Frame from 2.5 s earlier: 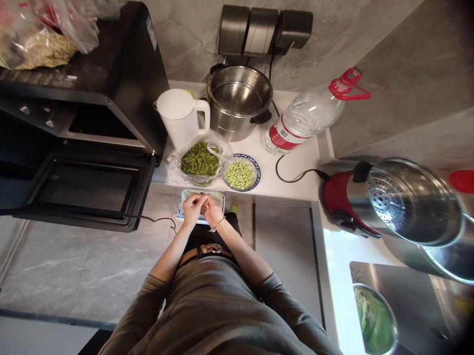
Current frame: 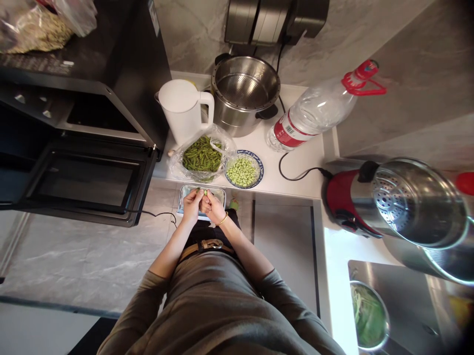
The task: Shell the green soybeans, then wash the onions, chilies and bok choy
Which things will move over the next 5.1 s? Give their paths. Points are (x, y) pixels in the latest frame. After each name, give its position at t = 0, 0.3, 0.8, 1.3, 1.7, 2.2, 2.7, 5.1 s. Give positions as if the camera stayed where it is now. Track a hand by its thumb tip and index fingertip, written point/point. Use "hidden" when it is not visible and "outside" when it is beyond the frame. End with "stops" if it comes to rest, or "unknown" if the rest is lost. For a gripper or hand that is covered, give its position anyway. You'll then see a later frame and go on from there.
green soybean pod: (204, 192) (202, 194) (206, 196) (203, 195) (193, 192) hidden hidden hidden
handful of shelled soybeans: hidden hidden hidden (207, 203) (211, 203) (216, 202) (217, 209) hidden
left hand: (203, 190)/(203, 199) (202, 192)/(202, 195) (204, 195)/(205, 196) (202, 193)/(202, 196) (197, 190)/(196, 196) (197, 193)/(196, 198) (195, 204)/(200, 201) (204, 214)/(203, 213)
right hand: (206, 186)/(207, 202) (203, 189)/(205, 201) (204, 200)/(206, 204) (204, 201)/(202, 200) (206, 198)/(204, 196) (212, 194)/(212, 193) (216, 201)/(215, 199) (212, 208)/(207, 208)

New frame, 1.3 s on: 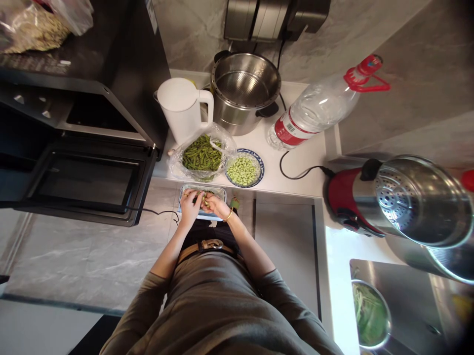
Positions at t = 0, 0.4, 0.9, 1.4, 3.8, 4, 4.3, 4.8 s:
green soybean pod: (203, 194) (193, 192) hidden hidden hidden hidden hidden hidden
handful of shelled soybeans: (207, 202) (211, 202) (216, 201) (218, 208) hidden hidden hidden (247, 176)
left hand: (202, 192)/(202, 195) (197, 189)/(196, 195) (197, 192)/(197, 197) (196, 203)/(200, 201) (204, 213)/(204, 212) (205, 212)/(204, 212) (200, 212)/(203, 208) (203, 182)/(209, 175)
right hand: (204, 200)/(202, 199) (206, 198)/(204, 195) (213, 194)/(212, 192) (216, 200)/(215, 198) (213, 207)/(207, 206) (216, 205)/(211, 205) (224, 197)/(214, 193) (246, 182)/(237, 169)

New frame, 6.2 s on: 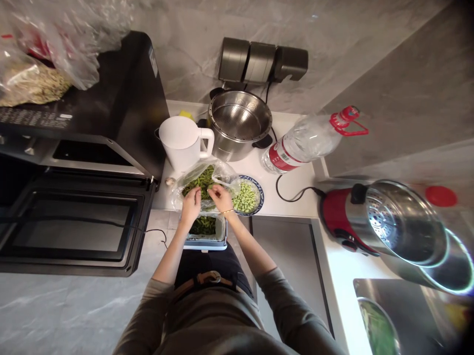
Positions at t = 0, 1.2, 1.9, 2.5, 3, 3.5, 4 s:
green soybean pod: (210, 189) (207, 224) (208, 228) (212, 225) (211, 226) (210, 223) (208, 223)
left hand: (200, 194)/(202, 190) (206, 231)/(208, 236) (208, 232)/(208, 230) (211, 229)/(216, 228) (211, 221)/(208, 236) (209, 224)/(207, 228) (205, 222)/(203, 225)
right hand: (209, 190)/(208, 189) (207, 224)/(208, 231) (211, 224)/(209, 233) (215, 224)/(207, 227) (213, 224)/(205, 224) (210, 223)/(211, 223) (209, 220)/(209, 224)

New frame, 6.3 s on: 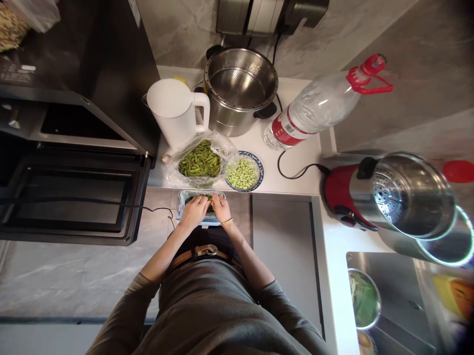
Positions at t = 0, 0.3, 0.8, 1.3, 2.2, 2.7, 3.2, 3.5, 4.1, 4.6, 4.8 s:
handful of shelled soybeans: hidden hidden hidden hidden (210, 209) (209, 211) (208, 213) (210, 215) (214, 212) (251, 177) hidden
left hand: (208, 202)/(207, 205) (208, 201)/(209, 212) (207, 201)/(210, 203) (209, 200)/(211, 205) (203, 198)/(202, 205) (200, 196)/(200, 204) (202, 193)/(203, 197) (209, 202)/(214, 196) (206, 203)/(209, 202) stops
right hand: (212, 192)/(215, 205) (212, 195)/(213, 203) (216, 192)/(221, 206) (212, 195)/(214, 207) (207, 200)/(208, 208) (204, 200)/(206, 207) (205, 199)/(203, 207) (207, 202)/(209, 210) (212, 200)/(210, 205) (256, 172)/(250, 167) (239, 181)/(239, 182)

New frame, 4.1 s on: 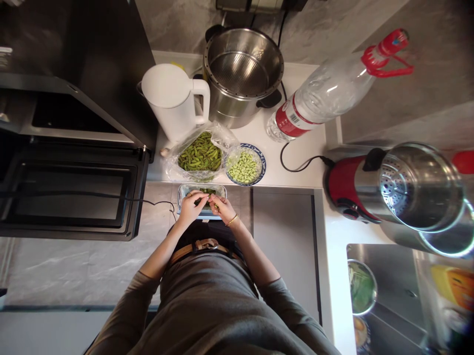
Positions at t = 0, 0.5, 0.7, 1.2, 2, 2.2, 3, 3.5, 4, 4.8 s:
handful of shelled soybeans: (215, 207) (253, 170) hidden hidden hidden hidden hidden hidden hidden hidden
right hand: (212, 194)/(211, 200) (258, 165)/(251, 160) (241, 175)/(240, 176) (210, 194)/(210, 201) (214, 192)/(212, 200) (215, 191)/(214, 200) (211, 193)/(216, 206) (211, 187)/(214, 202) (210, 190)/(213, 205) (219, 197)/(217, 195)

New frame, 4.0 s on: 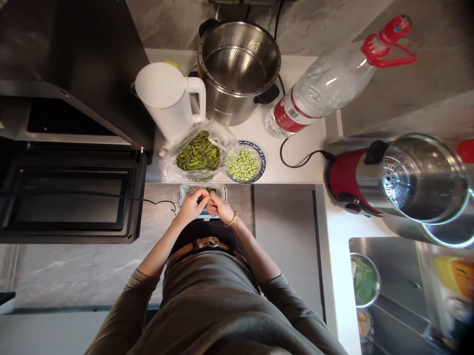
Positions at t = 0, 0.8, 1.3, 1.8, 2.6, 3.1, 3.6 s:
left hand: (208, 196)/(207, 199) (205, 201)/(210, 196) (204, 152)/(205, 152) (208, 197)/(209, 196) (207, 193)/(205, 201) (212, 202)/(209, 208) (207, 200)/(205, 207)
right hand: (210, 190)/(213, 204) (219, 196)/(217, 194) (220, 191)/(217, 191) (208, 187)/(217, 198) (211, 194)/(207, 196) (206, 193)/(213, 202) (204, 192)/(210, 203)

